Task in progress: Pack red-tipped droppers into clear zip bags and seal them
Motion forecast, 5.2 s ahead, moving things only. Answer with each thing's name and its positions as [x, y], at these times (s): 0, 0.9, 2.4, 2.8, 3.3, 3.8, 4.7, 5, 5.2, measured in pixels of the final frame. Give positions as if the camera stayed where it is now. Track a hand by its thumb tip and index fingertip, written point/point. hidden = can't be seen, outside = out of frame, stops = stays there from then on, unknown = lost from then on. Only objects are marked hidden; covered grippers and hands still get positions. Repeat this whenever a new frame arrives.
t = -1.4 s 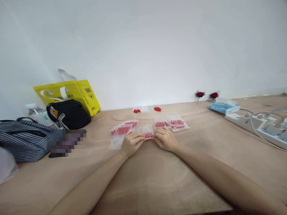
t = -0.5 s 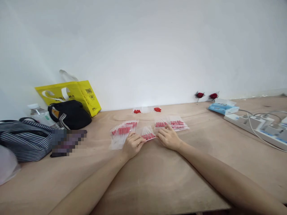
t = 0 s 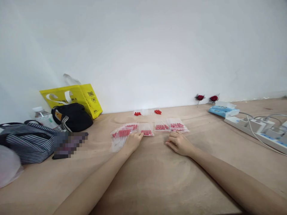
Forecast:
clear zip bag of red-tipped droppers: [120, 139] [116, 138] [159, 137] [161, 139] [163, 140] [163, 140] [160, 139] stops
left hand: [139, 136]/[143, 136] [125, 135]/[126, 134] [153, 144]/[154, 145] [155, 145]/[157, 145] stops
right hand: [167, 143]/[169, 145] [166, 143]/[168, 145] [168, 143]/[160, 138] [171, 145]/[169, 147] [174, 146]/[174, 149] [175, 146]/[177, 150] [166, 147]/[165, 147] [163, 146]/[162, 147] [162, 145]/[162, 147]

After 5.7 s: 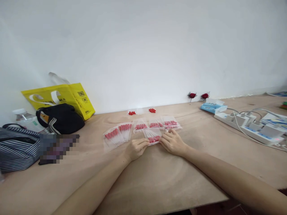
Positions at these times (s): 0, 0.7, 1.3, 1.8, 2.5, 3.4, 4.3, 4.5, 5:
clear zip bag of red-tipped droppers: [153, 137] [153, 138] [157, 123] stops
clear zip bag of red-tipped droppers: [113, 137] [113, 137] [115, 135] [115, 138] [138, 130] [149, 142] [148, 141] stops
left hand: [149, 145]/[151, 145] [148, 145]/[149, 145] [114, 133]/[107, 131] [109, 133]/[106, 135] [134, 122]/[131, 123] [145, 150]/[147, 151] [141, 151]/[143, 152] [142, 151]/[143, 151] [142, 151]/[145, 151]
right hand: [161, 141]/[162, 142] [164, 143]/[158, 140] [165, 124]/[160, 121] [165, 130]/[160, 126] [143, 135]/[144, 127] [160, 148]/[158, 149] [160, 147]/[160, 149] [152, 149]/[151, 150] [147, 149]/[147, 150]

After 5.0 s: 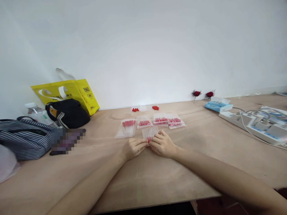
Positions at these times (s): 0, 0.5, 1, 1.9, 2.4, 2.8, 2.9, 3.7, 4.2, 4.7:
clear zip bag of red-tipped droppers: [150, 136] [149, 135] [149, 136] [148, 139] [143, 108] [146, 120] stops
clear zip bag of red-tipped droppers: [129, 127] [129, 127] [129, 127] [129, 127] [129, 127] [129, 127] [129, 127] [123, 133] [150, 140] [149, 135]
left hand: [146, 146]/[149, 145] [146, 144]/[149, 144] [145, 145]/[148, 145] [148, 145]/[151, 144] [142, 107]/[144, 107] [151, 123]/[153, 122] [144, 126]/[144, 120] [122, 136]/[120, 129] [143, 139]/[150, 135] [149, 152]/[150, 138]
right hand: [151, 144]/[151, 145] [152, 143]/[152, 144] [157, 141]/[157, 143] [157, 144]/[156, 144] [161, 139]/[158, 139] [161, 139]/[159, 138] [162, 138]/[160, 139] [161, 141]/[159, 143] [162, 142]/[155, 138] [160, 144]/[159, 144]

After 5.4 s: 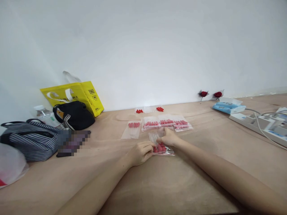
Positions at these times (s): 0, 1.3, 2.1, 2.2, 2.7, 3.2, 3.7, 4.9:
clear zip bag of red-tipped droppers: [161, 145] [160, 142] [156, 141] stops
left hand: [153, 153]/[152, 156] [154, 151]/[156, 154] [153, 150]/[156, 151] [153, 150]/[156, 151] [151, 148]/[152, 152] [150, 148]/[151, 147] stops
right hand: [157, 140]/[161, 133] [170, 148]/[163, 144] [166, 147]/[158, 143] [164, 146]/[157, 143] [162, 151]/[162, 142] [168, 150]/[167, 148] [168, 145]/[168, 145] [170, 144]/[167, 145]

